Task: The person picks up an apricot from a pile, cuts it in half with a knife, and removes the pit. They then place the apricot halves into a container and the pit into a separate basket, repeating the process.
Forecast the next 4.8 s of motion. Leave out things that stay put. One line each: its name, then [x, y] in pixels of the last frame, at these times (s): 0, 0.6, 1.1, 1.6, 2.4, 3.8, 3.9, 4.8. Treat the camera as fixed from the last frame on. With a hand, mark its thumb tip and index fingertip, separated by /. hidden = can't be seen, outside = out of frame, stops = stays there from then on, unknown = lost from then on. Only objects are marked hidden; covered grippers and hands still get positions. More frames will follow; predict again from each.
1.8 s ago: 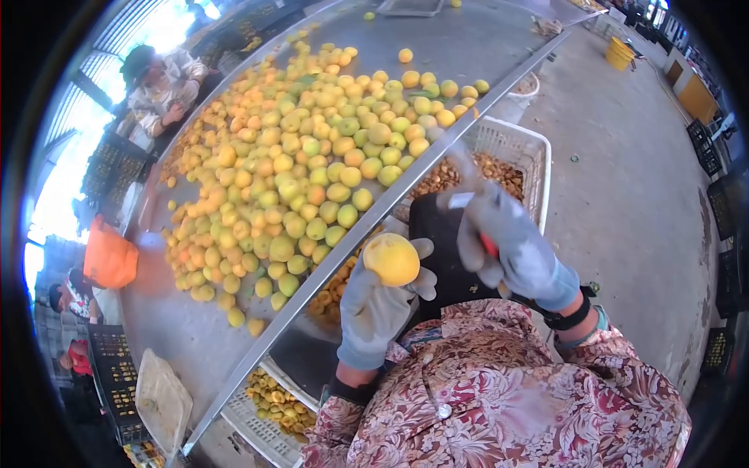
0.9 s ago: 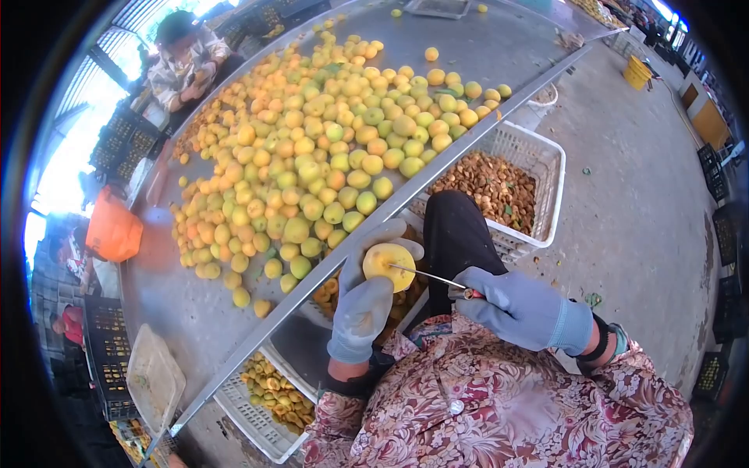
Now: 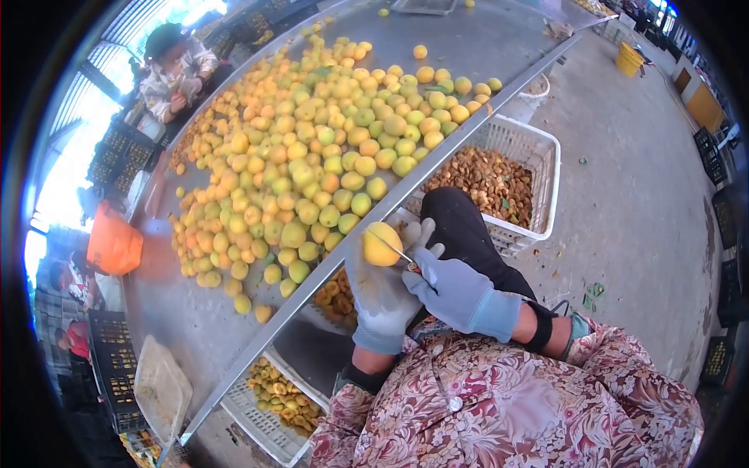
red-handled curved knife: [410, 262] [422, 266] [414, 260] [427, 259] [427, 265] [422, 269] [422, 270] [457, 197]
yellow apricot: [382, 245] [380, 247] [383, 237] [383, 235] [397, 240] [394, 243] [379, 239] [413, 225]
left hand: [345, 238]/[392, 215] [366, 249]/[388, 229] [353, 227]/[395, 210] [372, 235]/[380, 213] [376, 233]/[400, 222] [365, 226]/[415, 235] [353, 225]/[410, 233] [423, 229]/[413, 201]
right hand: [406, 277]/[420, 268] [421, 284]/[434, 276] [413, 275]/[427, 267] [424, 281]/[442, 273] [429, 282]/[442, 272] [427, 284]/[438, 274] [429, 284]/[442, 272] [426, 204]/[421, 201]

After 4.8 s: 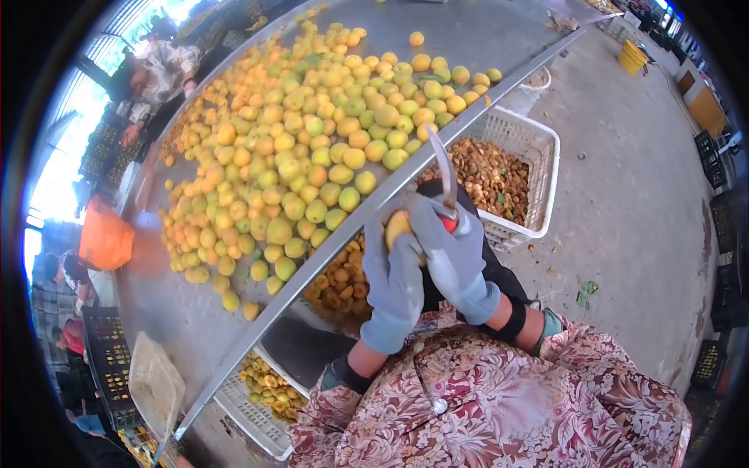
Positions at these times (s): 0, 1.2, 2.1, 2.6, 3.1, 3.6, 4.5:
red-handled curved knife: [449, 201] [397, 175] [423, 174] [395, 192] [438, 175] [414, 208] [499, 170]
yellow apricot: [400, 230] [380, 215] [392, 216] [371, 218] [421, 179] [395, 225] [404, 252]
hollow apricot half: hidden hidden hidden hidden [351, 232] [360, 272] hidden
left hand: [411, 235]/[401, 204] [353, 190]/[380, 194] [404, 221]/[377, 184] [389, 226]/[376, 206] [323, 220]/[370, 212] [372, 282]/[346, 245] [427, 282]/[383, 226]
right hand: [414, 209]/[410, 204] [372, 173]/[394, 198] [404, 186]/[385, 184] [368, 196]/[386, 206] [430, 134]/[402, 153] [397, 183]/[379, 215] [497, 125]/[444, 114]

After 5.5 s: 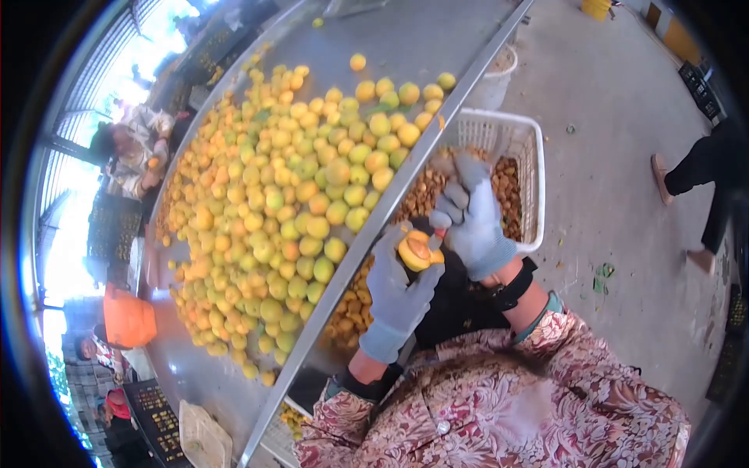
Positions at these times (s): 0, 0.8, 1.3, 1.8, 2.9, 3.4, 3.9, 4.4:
red-handled curved knife: [463, 193] [499, 145] [473, 183] [480, 155] [473, 162] [495, 133] [413, 101] [413, 72]
yellow apricot: [418, 250] [444, 206] [430, 194] [425, 203] [427, 208] [402, 241] hidden hidden
left hand: [436, 265]/[405, 228] [457, 221]/[442, 186] [454, 207]/[433, 178] [450, 215]/[435, 189] [447, 223]/[433, 196] [417, 236]/[415, 227] [375, 307]/[354, 284] [315, 313]/[305, 309]
right hand: [464, 157]/[444, 164] [481, 129]/[463, 135] [475, 164]/[464, 162] [474, 128]/[475, 147] [465, 141]/[465, 153] [479, 123]/[469, 123] [409, 108]/[416, 106] [409, 78]/[412, 73]

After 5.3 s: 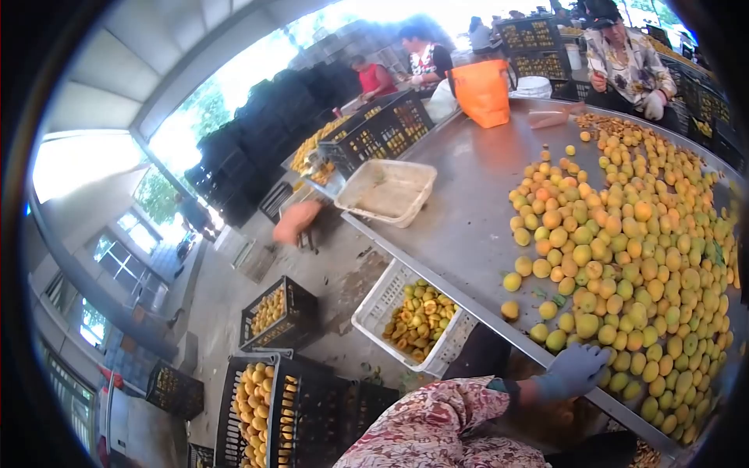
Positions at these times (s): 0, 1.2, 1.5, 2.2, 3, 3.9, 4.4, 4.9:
red-handled curved knife: hidden [571, 415] [571, 430] [556, 422] [540, 418] [529, 417] [517, 419] [516, 417]
yellow-orange apricot: hidden [511, 327] [536, 325] [537, 363] [525, 378] [508, 379] [500, 381] [491, 376]
left hand: [598, 370]/[605, 352] [492, 326]/[525, 302] [512, 314]/[550, 300] [514, 344]/[560, 344] [501, 384]/[551, 347] [491, 389]/[536, 336] [480, 392]/[536, 341] [476, 389]/[532, 338]

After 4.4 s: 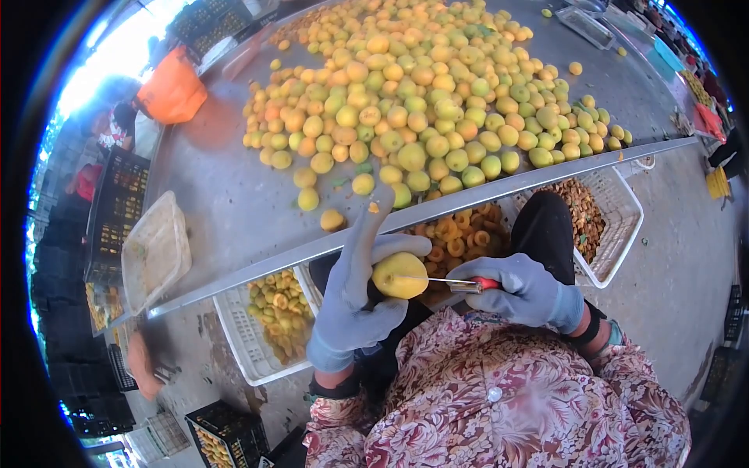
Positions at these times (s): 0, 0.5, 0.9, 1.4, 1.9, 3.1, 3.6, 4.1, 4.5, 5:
red-handled curved knife: [461, 283] [459, 283] [448, 291] [432, 280] [441, 273] [459, 262] [454, 263] [473, 280] [466, 274] [482, 258]
yellow-orange apricot: [400, 276] [385, 283] [382, 281] [386, 272] [387, 245] [427, 231] [428, 240] [430, 242] [433, 243] [441, 227]
left hand: [398, 308]/[383, 201] [390, 310]/[375, 206] [384, 264]/[370, 202] [385, 246]/[385, 235] [373, 224]/[385, 203] [408, 208]/[438, 205] [407, 215]/[437, 215] [418, 218]/[437, 213] [417, 214]/[445, 221] [450, 217]/[454, 205]
right hand: [470, 301]/[456, 277] [471, 307]/[465, 288] [462, 311]/[460, 301] [445, 304]/[447, 291] [449, 296]/[461, 284] [462, 279]/[483, 270] [460, 277]/[477, 267] [481, 295]/[495, 288] [470, 288]/[484, 279] [483, 277]/[494, 278]

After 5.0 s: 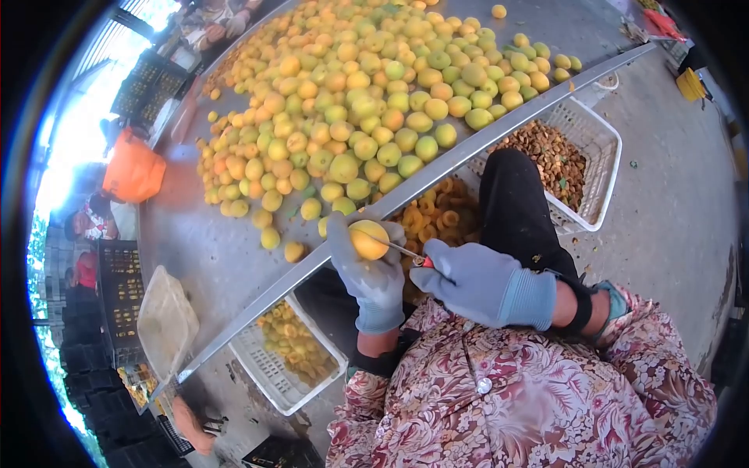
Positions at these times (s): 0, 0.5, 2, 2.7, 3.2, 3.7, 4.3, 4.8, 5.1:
red-handled curved knife: [418, 257] [410, 249] [417, 232] [413, 257] [414, 254] [414, 251] [453, 208] [467, 190] [489, 190]
yellow-orange apricot: [367, 240] [372, 234] [390, 221] [380, 234] [380, 229] [373, 228] [421, 236] [449, 241] [448, 232]
left hand: [369, 229]/[379, 211] [356, 223]/[389, 218] [400, 217]/[395, 198] [354, 218]/[385, 211] [348, 212]/[389, 201] [341, 218]/[375, 194] [417, 253]/[356, 193] [466, 257]/[431, 195] [447, 233]/[425, 192]
right hand: [420, 279]/[441, 272] [413, 265]/[433, 255] [407, 257]/[425, 260] [420, 283]/[437, 274] [410, 273]/[436, 263] [418, 269]/[436, 253] [442, 204]/[414, 224] [445, 205]/[430, 214] [459, 198]/[441, 200]

